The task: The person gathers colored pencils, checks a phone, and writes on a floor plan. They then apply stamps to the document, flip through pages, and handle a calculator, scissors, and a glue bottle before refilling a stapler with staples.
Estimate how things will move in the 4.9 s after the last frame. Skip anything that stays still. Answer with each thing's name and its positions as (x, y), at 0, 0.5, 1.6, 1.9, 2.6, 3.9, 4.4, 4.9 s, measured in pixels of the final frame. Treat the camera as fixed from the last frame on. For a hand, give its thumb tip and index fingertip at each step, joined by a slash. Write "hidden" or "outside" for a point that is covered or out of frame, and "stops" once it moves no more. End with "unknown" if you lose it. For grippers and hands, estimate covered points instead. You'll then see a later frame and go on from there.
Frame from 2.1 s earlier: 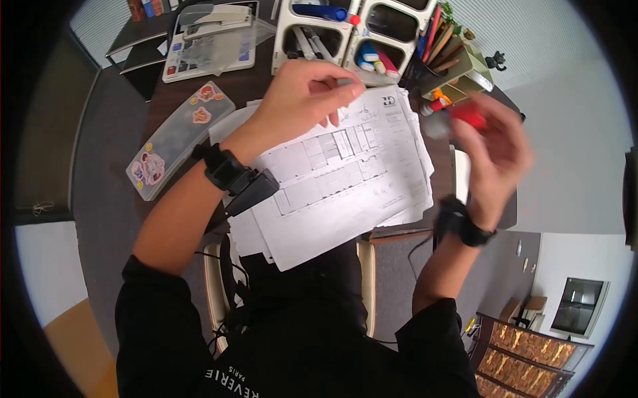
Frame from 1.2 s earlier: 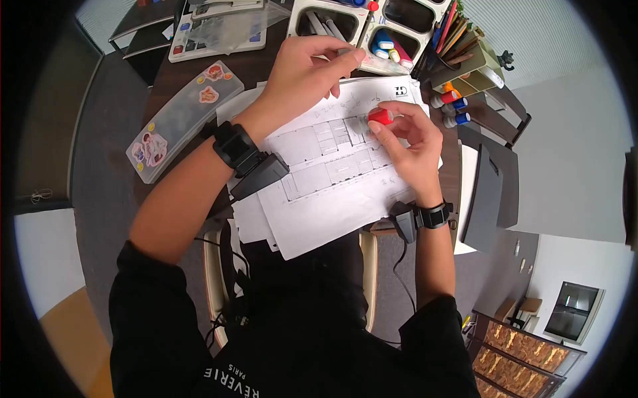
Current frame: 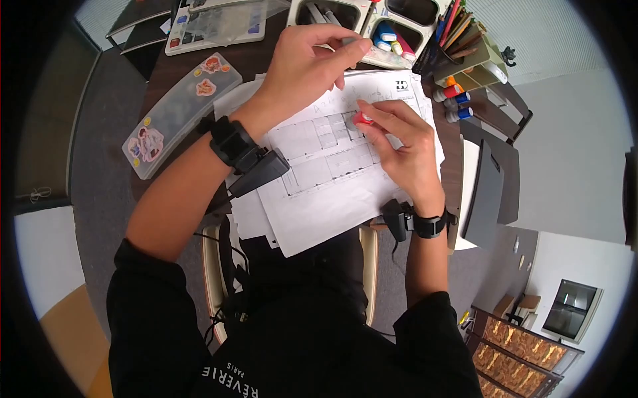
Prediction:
red stamp with gray base: (362, 119) (446, 125) (452, 153) (451, 150) (396, 116) (377, 118) (436, 127) (459, 140)
gray stamp cap: hidden (359, 43) (382, 74) (380, 66) (380, 64) (378, 64) (373, 63) (373, 59)
right hand: (362, 128)/(360, 105) (457, 136)/(459, 121) (470, 159)/(457, 137) (470, 158)/(459, 137) (397, 125)/(405, 105) (379, 126)/(381, 108) (451, 133)/(451, 119) (469, 143)/(454, 124)

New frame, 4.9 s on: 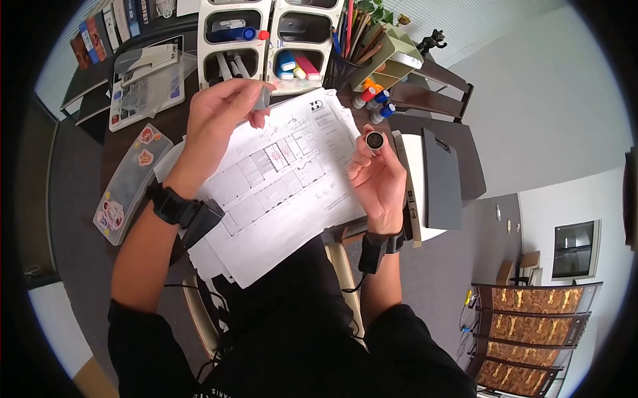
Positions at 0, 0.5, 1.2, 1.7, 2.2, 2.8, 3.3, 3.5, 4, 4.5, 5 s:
red stamp with gray base: (375, 140) (374, 137) (375, 139) (339, 136) (304, 140) (299, 144) (344, 128) (357, 153) (330, 160) (325, 165) (317, 171)
gray stamp cap: (263, 99) (261, 98) (262, 100) (280, 112) (276, 106) (274, 103) (274, 101) (284, 120) (298, 144) (303, 153) (299, 155)
left hand: (251, 82)/(272, 90) (251, 85)/(271, 89) (253, 87)/(272, 91) (279, 124)/(285, 98) (276, 117)/(281, 95) (274, 115)/(279, 94) (273, 110)/(283, 99) (277, 117)/(290, 115) (291, 158)/(302, 133) (293, 167)/(304, 143) (292, 161)/(299, 147)
right hand: (385, 140)/(367, 127) (384, 138)/(367, 127) (389, 139)/(372, 123) (357, 142)/(354, 128) (309, 144)/(310, 127) (301, 148)/(302, 133) (353, 131)/(361, 118) (378, 157)/(370, 151) (339, 173)/(347, 158) (326, 180)/(338, 162) (315, 186)/(329, 167)

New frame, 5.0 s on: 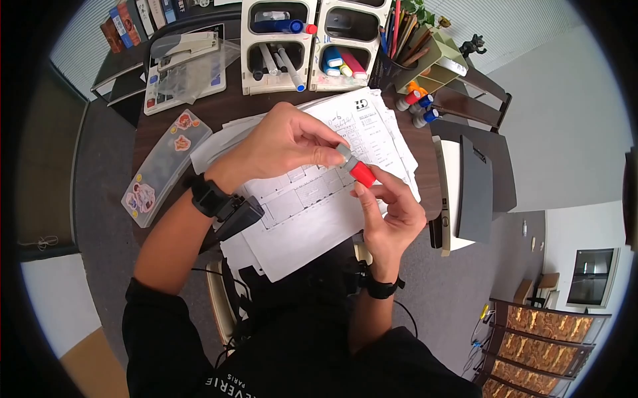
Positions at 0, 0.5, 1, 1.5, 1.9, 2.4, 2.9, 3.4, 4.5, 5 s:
red stamp with gray base: (360, 172) (443, 140) (419, 116) (415, 113) stops
gray stamp cap: (344, 154) (430, 140) (408, 119) stops
blue stamp with gray base: (429, 116) (429, 116) (430, 117) (431, 117) (450, 134) (369, 152) (381, 159) (381, 158) (410, 169) (341, 177)
gray stamp cap: (419, 121) (419, 121) (420, 122) (422, 123) (431, 132) (341, 144) (351, 153) (351, 154) (316, 103) (322, 102)
left hand: (336, 161)/(345, 146) (325, 109)/(336, 111) (325, 110)/(337, 113) (328, 114)/(336, 114) (337, 130)/(347, 122) (341, 160)/(351, 140) (348, 168)/(357, 152) (346, 170)/(355, 151) (314, 106)/(325, 103) (316, 107)/(333, 100)
right hand: (357, 187)/(373, 169) (451, 136)/(456, 135) (420, 119)/(426, 110) (434, 120)/(442, 111) (450, 139)/(457, 138) (370, 161)/(374, 141) (370, 164)/(369, 149) (379, 161)/(375, 143) (414, 172)/(411, 158) (339, 187)/(345, 165)

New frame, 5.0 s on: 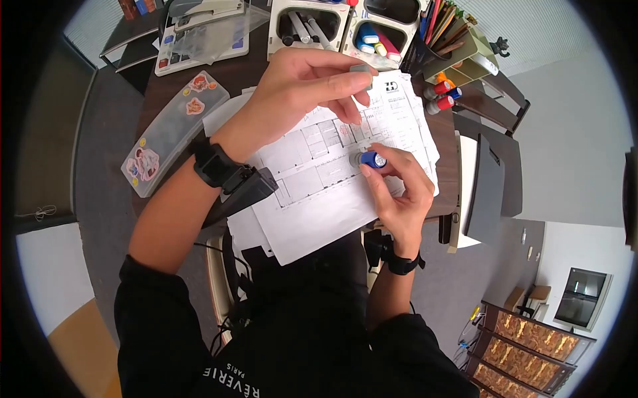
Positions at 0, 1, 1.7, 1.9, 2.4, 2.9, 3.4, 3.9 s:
blue stamp with gray base: (369, 159) (372, 159) (425, 154) (419, 154) (355, 167) (345, 167) (341, 169) (390, 160)
right hand: (365, 169)/(376, 146) (373, 166)/(384, 144) (442, 155)/(434, 137) (436, 156)/(432, 138) (355, 174)/(363, 153) (347, 175)/(353, 156) (346, 176)/(349, 158) (395, 169)/(415, 147)

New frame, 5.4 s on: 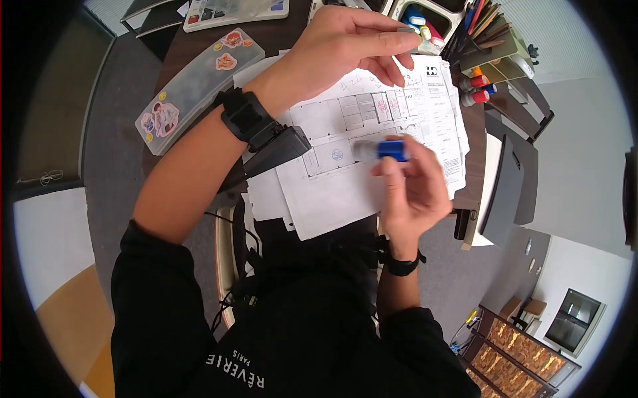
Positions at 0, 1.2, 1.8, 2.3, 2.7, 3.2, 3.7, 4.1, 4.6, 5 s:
blue stamp with gray base: (382, 150) hidden (428, 135) (484, 145) (474, 140) (447, 88) (395, 81) (395, 96) (408, 85) (451, 75)
gray stamp cap: (407, 37) (409, 41) (408, 41) (408, 39) (409, 38) (398, 29) (391, 11) (382, 1) (392, 10) (397, 17)
left hand: (403, 40)/(414, 43) (407, 42)/(421, 45) (406, 40)/(419, 44) (406, 38)/(419, 42) (407, 38)/(422, 43) (388, 16)/(409, 27) outside/(395, 9) outside (393, 20)/(399, 1) (385, 6)/(405, 19)

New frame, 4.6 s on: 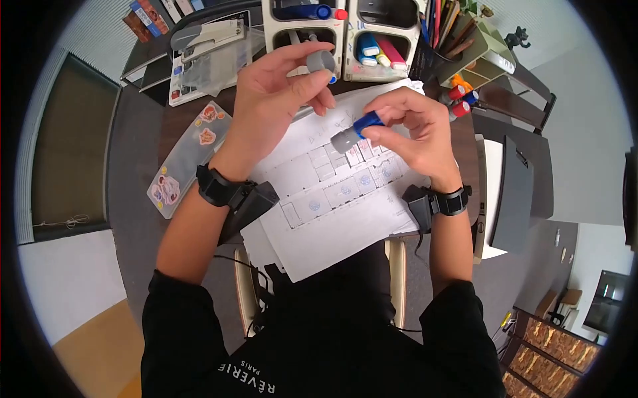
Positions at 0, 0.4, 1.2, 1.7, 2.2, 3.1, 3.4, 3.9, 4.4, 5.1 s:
blue stamp with gray base: (359, 131) (397, 111) (342, 145) (341, 150) (341, 149) (338, 151) (363, 126) (337, 139) (323, 150) (323, 151)
left hand: (321, 77)/(330, 49) (307, 68)/(336, 68) (295, 61)/(321, 60) (291, 59)/(317, 63) (292, 59)/(318, 66) (291, 60)/(320, 64) (290, 60)/(319, 66) (285, 55)/(315, 64) (284, 55)/(308, 64) (285, 56)/(310, 73)
right hand: (365, 132)/(368, 110) (419, 107)/(404, 90) (345, 156)/(343, 136) (343, 162)/(340, 142) (344, 160)/(340, 143) (341, 161)/(337, 146) (365, 136)/(363, 113) (342, 147)/(335, 124) (327, 160)/(319, 140) (327, 161)/(318, 143)

